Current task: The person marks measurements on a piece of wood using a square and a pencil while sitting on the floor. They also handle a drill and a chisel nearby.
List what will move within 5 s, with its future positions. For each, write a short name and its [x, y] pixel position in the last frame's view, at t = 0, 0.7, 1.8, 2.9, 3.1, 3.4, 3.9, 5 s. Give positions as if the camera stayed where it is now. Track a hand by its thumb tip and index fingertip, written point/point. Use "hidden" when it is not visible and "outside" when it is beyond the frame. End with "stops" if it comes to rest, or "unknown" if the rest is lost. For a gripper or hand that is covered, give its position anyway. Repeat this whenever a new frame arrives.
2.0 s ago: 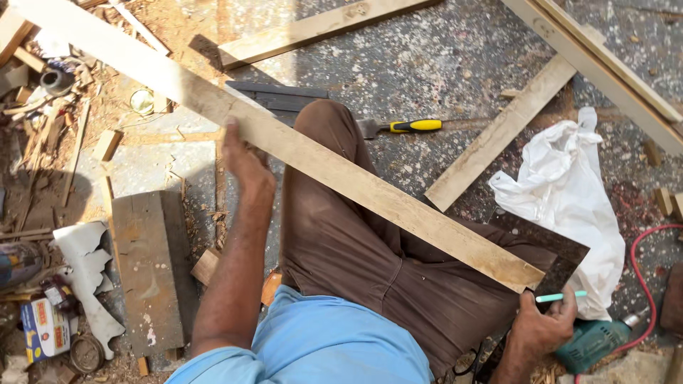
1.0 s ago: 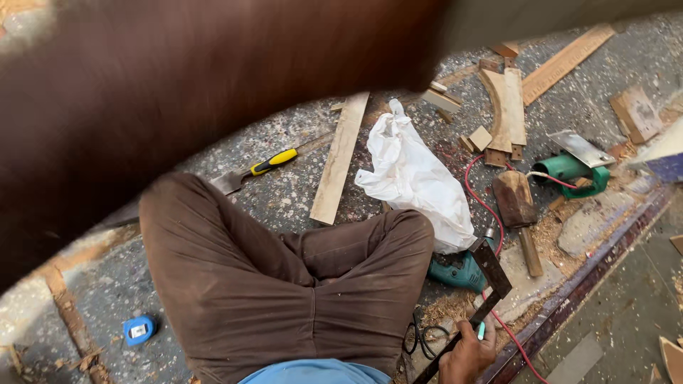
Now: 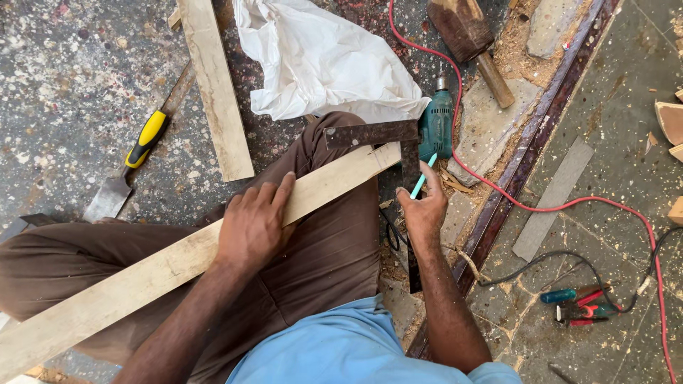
long pale wooden plank with notched end: [165, 269] [163, 259] [157, 256] [159, 258] [161, 257] [162, 256] [163, 256] [158, 259]
dark metal try square: [406, 137] [375, 131] [373, 146] [364, 146] [358, 140] [354, 138] stops
mint green pencil: [423, 178] [400, 169] [402, 164] [390, 179] [386, 174] [385, 173] [385, 171] [364, 185]
left hand: [293, 228]/[286, 173] [326, 203]/[300, 142] [310, 195]/[308, 187] [331, 217]/[330, 160] [331, 217]/[331, 160] [329, 216]/[332, 162] [331, 215]/[334, 161] [327, 218]/[331, 164]
right hand: [401, 190]/[421, 161] [379, 187]/[393, 155] [398, 169]/[391, 150] [378, 177]/[378, 170] [377, 171]/[375, 165] [374, 167]/[372, 162] [378, 166]/[374, 163] [355, 186]/[358, 172]

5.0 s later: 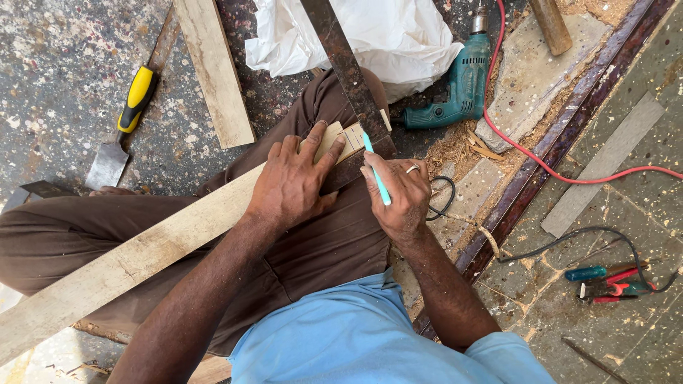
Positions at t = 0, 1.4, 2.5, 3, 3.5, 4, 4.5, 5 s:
long pale wooden plank with notched end: [147, 253] [150, 253] [168, 245] [169, 244] [168, 244] [169, 253] stops
dark metal try square: [365, 107] [368, 109] [386, 105] [386, 104] [386, 105] [402, 103] [393, 103] [389, 104]
mint green pencil: [376, 170] [420, 149] [423, 157] stops
left hand: [333, 202]/[339, 141] [334, 201]/[340, 142] [354, 193]/[340, 117] [355, 193]/[341, 118] [352, 193]/[343, 121] [350, 174]/[357, 136] [352, 194]/[351, 130] [354, 196]/[345, 126]
right hand: [366, 170]/[369, 154] [399, 154]/[402, 140] [410, 145]/[411, 132] [410, 146]/[410, 133] stops

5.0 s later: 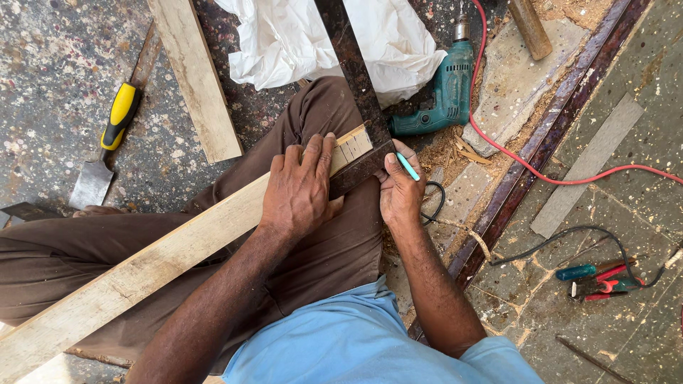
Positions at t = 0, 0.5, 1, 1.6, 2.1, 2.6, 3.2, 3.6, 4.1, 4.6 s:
long pale wooden plank with notched end: [149, 269] [151, 266] [151, 266] [150, 267] [147, 271] [147, 273] [147, 272] [141, 275] [135, 273] [144, 278]
dark metal try square: [370, 111] [369, 110] [369, 110] [369, 111] [366, 110] [365, 110] [366, 109] [362, 106] [363, 106] [414, 124]
mint green pencil: [407, 165] [408, 165] [408, 165] [435, 158] [381, 181] [374, 179] [368, 167] [366, 170] [414, 153] [444, 177]
left hand: [339, 204]/[327, 134] [340, 203]/[325, 132] [340, 203]/[325, 131] [340, 203]/[325, 133] [339, 205]/[324, 135] [339, 205]/[324, 135] [339, 206]/[324, 134] [336, 206]/[323, 133] [336, 202]/[320, 133] [325, 172]/[327, 139]
right hand: [392, 156]/[393, 143] [392, 155]/[394, 142] [394, 155]/[394, 142] [423, 161]/[426, 144] [373, 179]/[377, 166] [363, 175]/[369, 160] [359, 167]/[365, 152] [357, 168]/[364, 154] [393, 157]/[397, 142] [425, 165]/[432, 148]

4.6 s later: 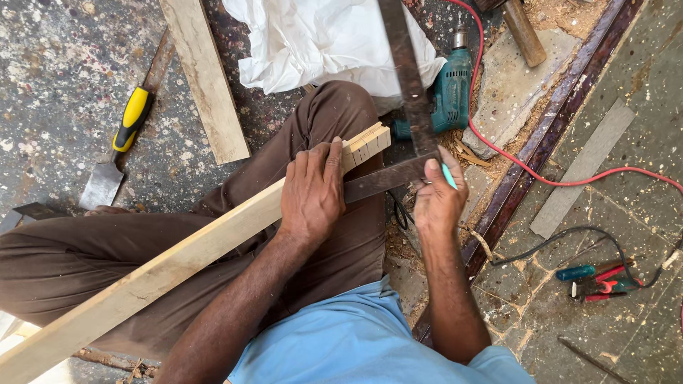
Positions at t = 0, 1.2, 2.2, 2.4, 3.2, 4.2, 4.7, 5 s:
long pale wooden plank with notched end: [160, 274] [190, 279] [194, 275] [193, 275] [188, 277] [181, 278] [166, 281] [168, 276]
dark metal try square: [419, 123] [374, 117] [372, 114] [371, 114] [371, 113] [372, 111] [363, 99] [357, 90]
mint green pencil: [448, 175] [407, 148] [411, 154] [411, 154] [409, 153] [415, 141] [400, 123] [376, 108]
left hand: [333, 170]/[335, 138] [356, 196]/[342, 140] [359, 193]/[340, 139] [360, 194]/[340, 139] [360, 191]/[340, 140] stops
right hand: [430, 163]/[436, 147] [393, 146]/[394, 132] [394, 146]/[393, 133] [395, 146]/[393, 133] [396, 145]/[392, 133] [405, 143]/[409, 126] [391, 122]/[393, 121] [359, 120]/[383, 121]

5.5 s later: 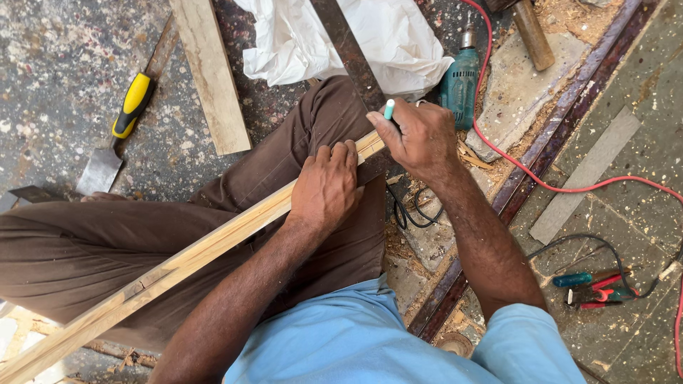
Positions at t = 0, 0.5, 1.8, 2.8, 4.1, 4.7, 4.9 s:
long pale wooden plank with notched end: [166, 271] [167, 272] [165, 274] [191, 274] [185, 276] stops
dark metal try square: [368, 91] [369, 90] [376, 105] [375, 131] [367, 129] stops
mint green pencil: [388, 110] [386, 112] [426, 100] [401, 171] stops
left hand: [363, 191]/[346, 139] [363, 188]/[348, 138] [359, 188]/[344, 139] [361, 206]/[345, 141] stops
right hand: [368, 117]/[387, 122] [366, 118]/[390, 125] [415, 105]/[415, 93] [394, 171]/[395, 161] [389, 165]/[389, 155] [390, 169]/[391, 159] [391, 170]/[392, 160]

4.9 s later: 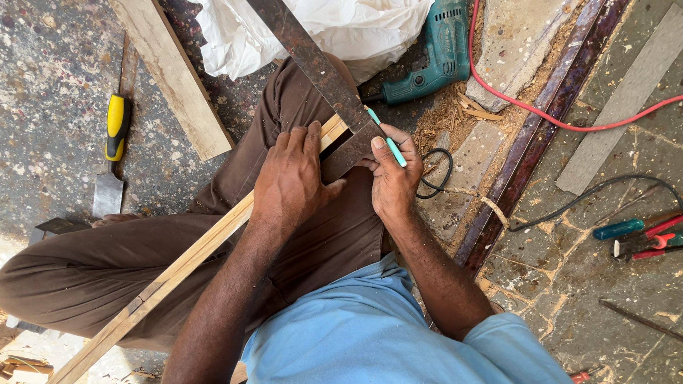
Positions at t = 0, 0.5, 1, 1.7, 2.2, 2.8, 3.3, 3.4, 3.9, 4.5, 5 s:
long pale wooden plank with notched end: [163, 286] [158, 285] [144, 293] [133, 301] [158, 294] [185, 279] [181, 283] [181, 282] [179, 285] [162, 289] [155, 293]
dark metal try square: [341, 101] [355, 100] [398, 112] [337, 95] [351, 124] [360, 132] [359, 132] [358, 132] [358, 131] [352, 125] [351, 128]
mint green pencil: [387, 139] [399, 142] [428, 139] [403, 120] [393, 149] [395, 148] [395, 149] [395, 149] [395, 149] [354, 162] [351, 169]
left hand: [342, 187]/[312, 123] [359, 189]/[314, 119] [315, 166]/[302, 129] [292, 144]/[246, 107] [311, 173]/[307, 108] [317, 170]/[311, 110] [319, 170]/[309, 114] [319, 170]/[309, 115] [318, 169]/[308, 115] [313, 171]/[307, 109] [311, 172]/[305, 109]
right hand: [379, 142]/[381, 130] [392, 144]/[395, 133] [405, 157]/[429, 137] [377, 144]/[391, 115] [367, 171]/[385, 138] [371, 172]/[389, 135] [371, 175]/[389, 139] [372, 174]/[389, 138] [373, 171]/[390, 136] [342, 169]/[344, 147] [341, 172]/[343, 154]

